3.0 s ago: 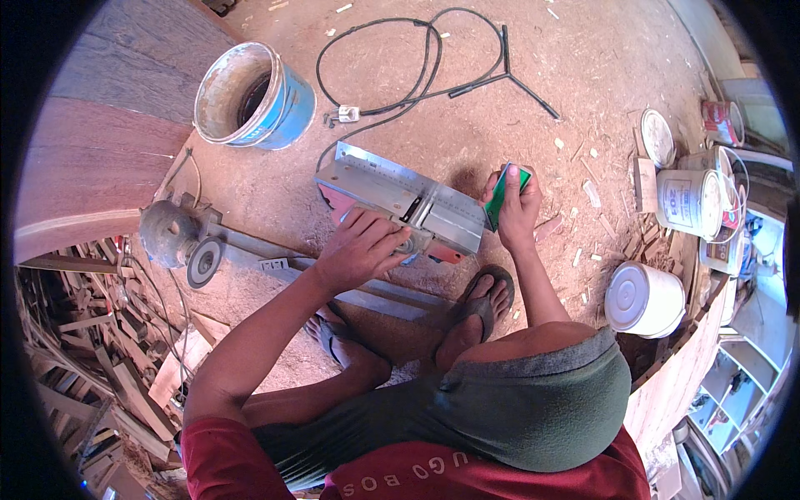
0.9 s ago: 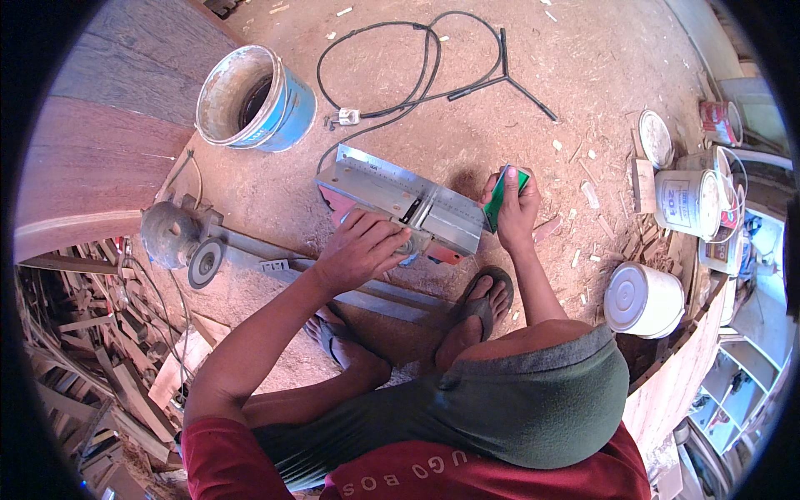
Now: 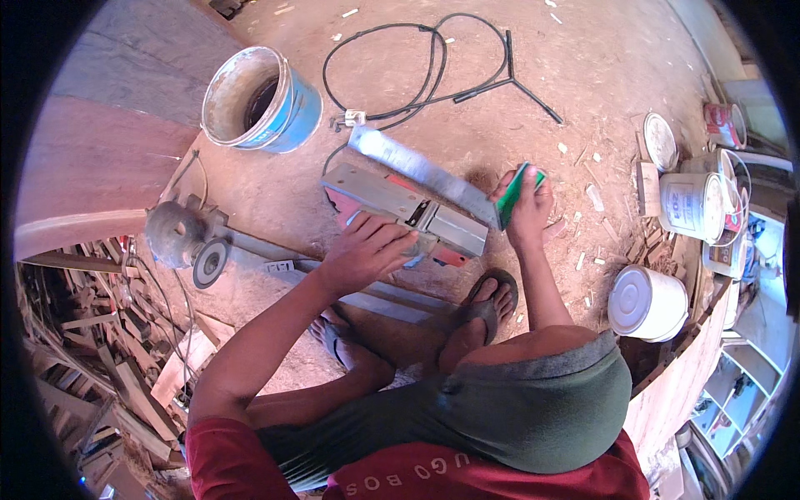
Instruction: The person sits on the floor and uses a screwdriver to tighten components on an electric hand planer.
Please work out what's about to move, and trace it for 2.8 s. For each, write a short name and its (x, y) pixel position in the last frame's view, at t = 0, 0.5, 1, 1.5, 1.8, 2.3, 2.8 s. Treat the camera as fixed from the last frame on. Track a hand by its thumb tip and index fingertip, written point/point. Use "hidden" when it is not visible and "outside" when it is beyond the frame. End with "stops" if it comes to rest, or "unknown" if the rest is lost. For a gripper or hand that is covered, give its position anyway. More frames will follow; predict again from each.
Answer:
steel try square with green handle: (448, 184) (487, 154) (503, 189) stops
left hand: (402, 263)/(412, 236) (403, 261)/(414, 235) (401, 264)/(414, 237) (363, 270)/(374, 238) (271, 298)/(268, 269) (327, 285)/(318, 258) (420, 271)/(414, 243)
right hand: (531, 166)/(516, 171) (556, 153)/(549, 157) (565, 169)/(559, 167) (567, 168)/(564, 167) (569, 167)/(577, 164) (545, 140)/(550, 125) (511, 77)/(526, 77)

